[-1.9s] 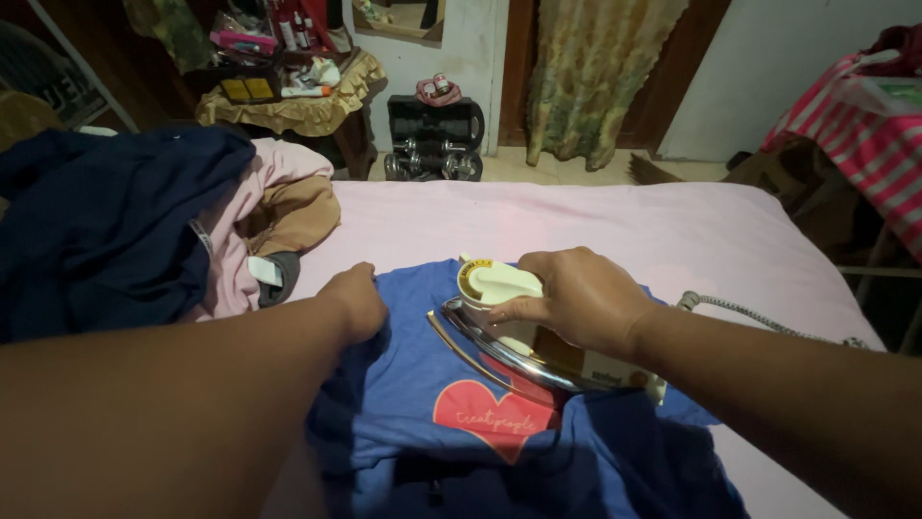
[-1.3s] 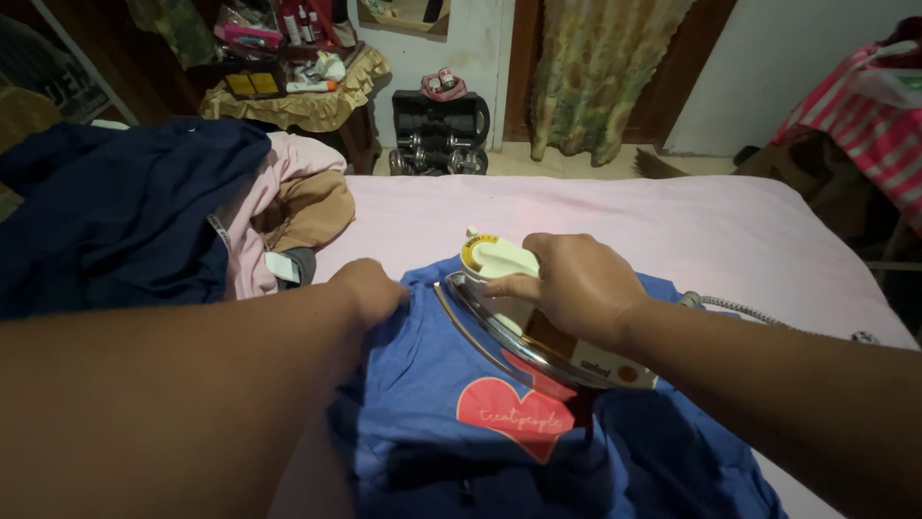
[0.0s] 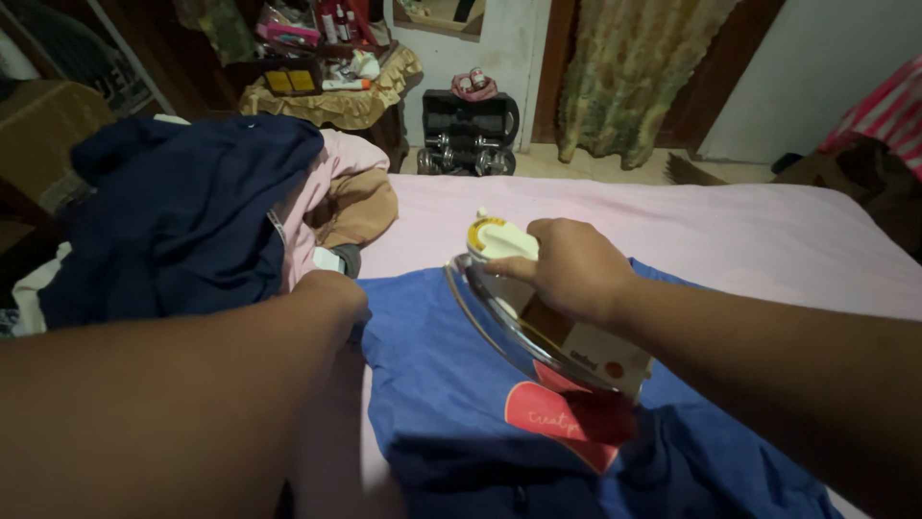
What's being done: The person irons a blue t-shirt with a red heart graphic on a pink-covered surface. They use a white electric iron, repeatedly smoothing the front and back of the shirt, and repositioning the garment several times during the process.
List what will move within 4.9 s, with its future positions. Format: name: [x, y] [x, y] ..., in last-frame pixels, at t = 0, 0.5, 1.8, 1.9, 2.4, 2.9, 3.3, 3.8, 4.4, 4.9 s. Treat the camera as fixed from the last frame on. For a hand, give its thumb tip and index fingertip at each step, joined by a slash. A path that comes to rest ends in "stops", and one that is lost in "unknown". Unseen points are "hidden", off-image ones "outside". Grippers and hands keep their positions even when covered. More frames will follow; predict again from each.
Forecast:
white electric iron: [550, 317] [489, 320] [703, 343] [728, 343] [775, 330] [758, 337] [756, 329] [753, 332] [756, 332] [755, 339]
left hand: [357, 311]/[331, 306] [347, 311]/[321, 302] [495, 360]/[462, 280] [496, 362]/[461, 280] [502, 366]/[470, 312] [501, 367]/[470, 320] [503, 370]/[468, 312] [500, 372]/[470, 276] [499, 335]/[472, 271] [497, 323]/[478, 267]
right hand: [488, 271]/[525, 264] [428, 291]/[472, 269] [650, 278]/[712, 282] [676, 273]/[740, 282] [727, 248]/[785, 279] [703, 248]/[748, 294] [702, 241]/[747, 285] [696, 248]/[746, 289] [695, 246]/[746, 289] [698, 250]/[753, 285]

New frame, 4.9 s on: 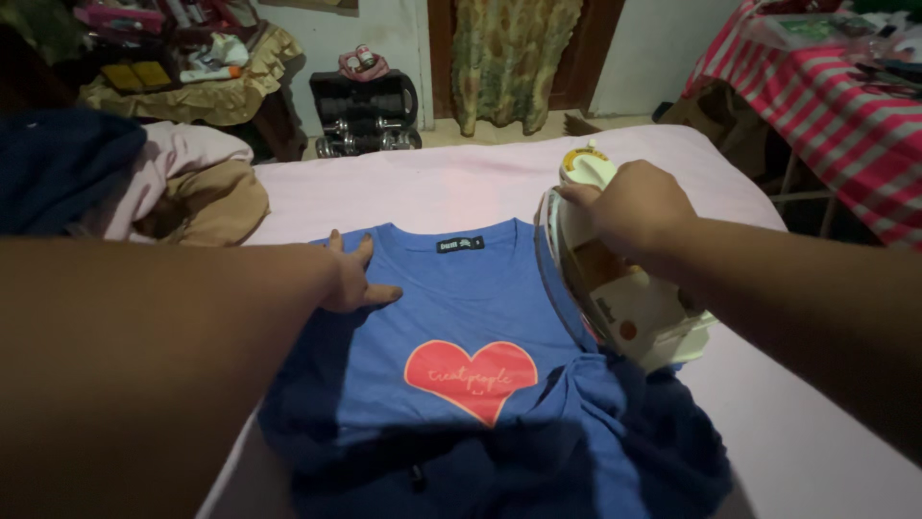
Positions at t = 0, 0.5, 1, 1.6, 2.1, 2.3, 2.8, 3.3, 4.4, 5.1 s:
white electric iron: [622, 267] [623, 263] [555, 256] [488, 271] [456, 262] [452, 257] [474, 270] [578, 265] [604, 253] [599, 257]
left hand: [397, 298]/[374, 244] [382, 319]/[342, 256] [369, 358]/[328, 259] [367, 363]/[324, 261] [364, 364]/[322, 262] [365, 364]/[322, 259] [367, 363]/[324, 265] [367, 365]/[323, 283] [365, 365]/[329, 273] [365, 362]/[327, 262]
right hand: [562, 191]/[617, 217] [568, 184]/[612, 219] [509, 220]/[541, 204] [426, 235]/[473, 218] [392, 227]/[439, 206] [389, 224]/[438, 204] [410, 238]/[459, 211] [525, 200]/[576, 205] [553, 172]/[600, 197] [545, 181]/[594, 204]

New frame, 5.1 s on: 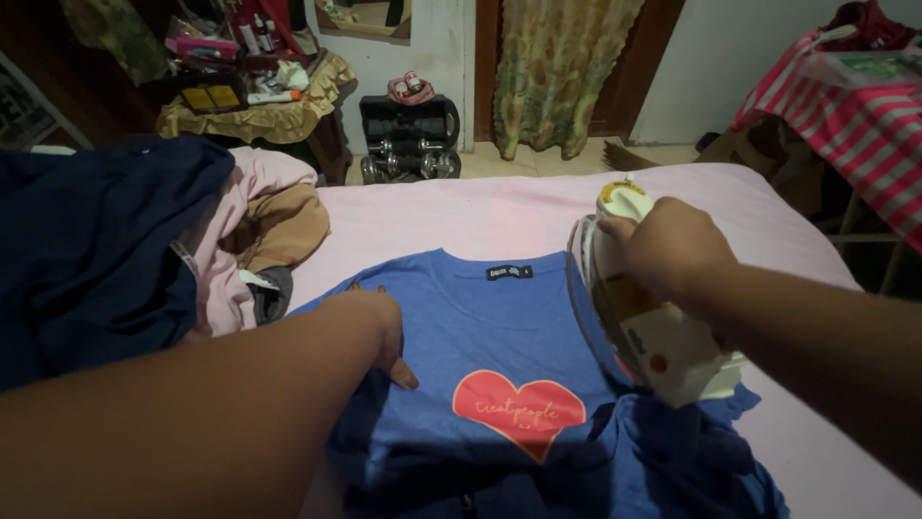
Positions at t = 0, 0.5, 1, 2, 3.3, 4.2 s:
white electric iron: [655, 300] [633, 310] [580, 329] [525, 316] [682, 327] [690, 278]
left hand: [410, 390]/[376, 287] [409, 389]/[376, 321] [413, 394]/[367, 345] [415, 396]/[374, 341] [434, 346]/[372, 298] [453, 307]/[401, 253]
right hand: [602, 221]/[651, 246] [571, 258]/[593, 261] [519, 302]/[555, 283] [468, 282]/[506, 258] [622, 250]/[681, 282] [632, 226]/[682, 210]

